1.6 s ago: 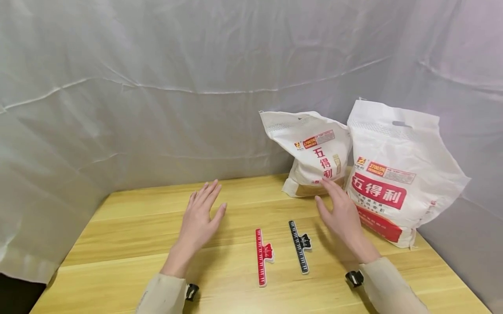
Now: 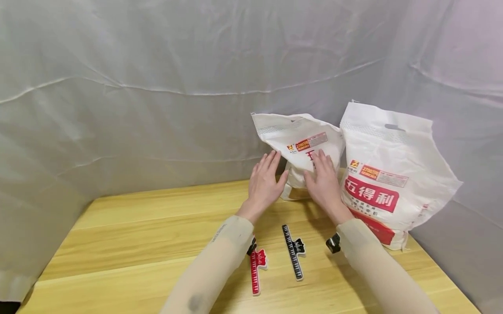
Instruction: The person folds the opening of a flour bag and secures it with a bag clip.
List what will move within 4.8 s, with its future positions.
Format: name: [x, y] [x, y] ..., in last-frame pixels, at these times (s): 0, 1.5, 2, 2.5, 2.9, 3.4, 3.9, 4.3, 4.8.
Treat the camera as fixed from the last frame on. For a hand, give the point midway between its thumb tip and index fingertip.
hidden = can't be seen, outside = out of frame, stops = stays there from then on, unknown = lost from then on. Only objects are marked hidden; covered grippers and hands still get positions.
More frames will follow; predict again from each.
small white and gold flour bag: [305, 155] [304, 150] [296, 149] [284, 155] [268, 159] [238, 164] [205, 167] [181, 170] [158, 173]
left hand: [285, 161] [289, 151] [280, 152] [267, 154] [249, 159] [216, 165] [183, 169] [155, 172] [129, 176]
right hand: [311, 162] [304, 165] [306, 167] [315, 159] [302, 163] [272, 168] [241, 170] [216, 174] [196, 177]

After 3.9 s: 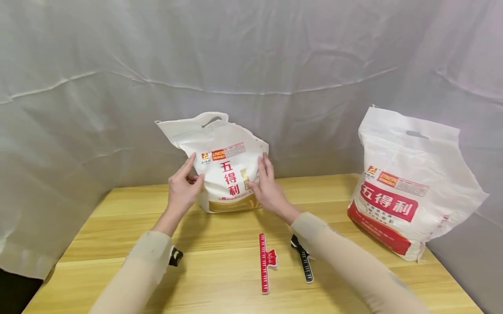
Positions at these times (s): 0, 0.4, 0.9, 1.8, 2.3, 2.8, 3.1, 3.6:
small white and gold flour bag: [222, 163] [199, 165] [178, 166] [166, 169] [166, 168] [171, 168] stops
left hand: [201, 164] [174, 165] [151, 168] [139, 169] [138, 171] [146, 146] [163, 135] [176, 127]
right hand: [256, 169] [232, 171] [212, 173] [204, 172] [209, 169] [212, 155] [211, 149] [206, 145]

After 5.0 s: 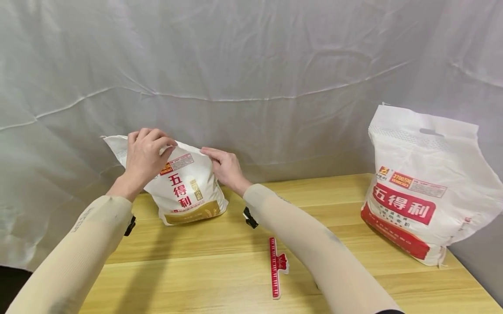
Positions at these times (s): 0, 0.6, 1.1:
left hand: [175, 146] [174, 156] [178, 150]

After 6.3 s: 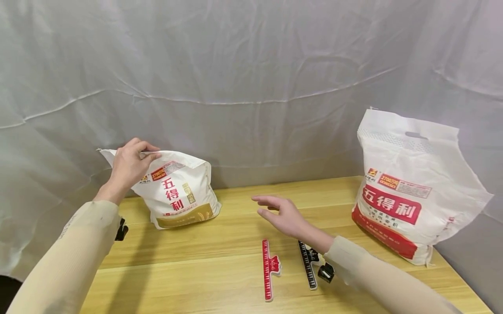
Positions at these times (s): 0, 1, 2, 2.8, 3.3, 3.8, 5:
red bag clip: [269, 269] [269, 269] [269, 269] [269, 268] [270, 264] [269, 262] [260, 237]
right hand: [256, 204] [270, 244] [272, 263] [274, 266] [273, 261] [272, 258] [267, 229]

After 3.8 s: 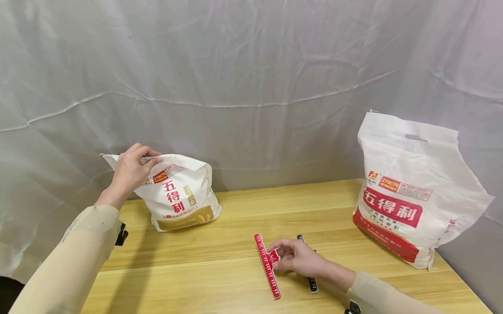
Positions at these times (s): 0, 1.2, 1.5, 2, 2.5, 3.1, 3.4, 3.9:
red bag clip: [269, 264] [260, 238] [255, 231] [243, 216] [229, 203] [212, 191] [207, 183] hidden
right hand: [272, 260] [267, 231] [263, 225] [251, 211] [236, 198] [219, 185] [214, 178] unknown

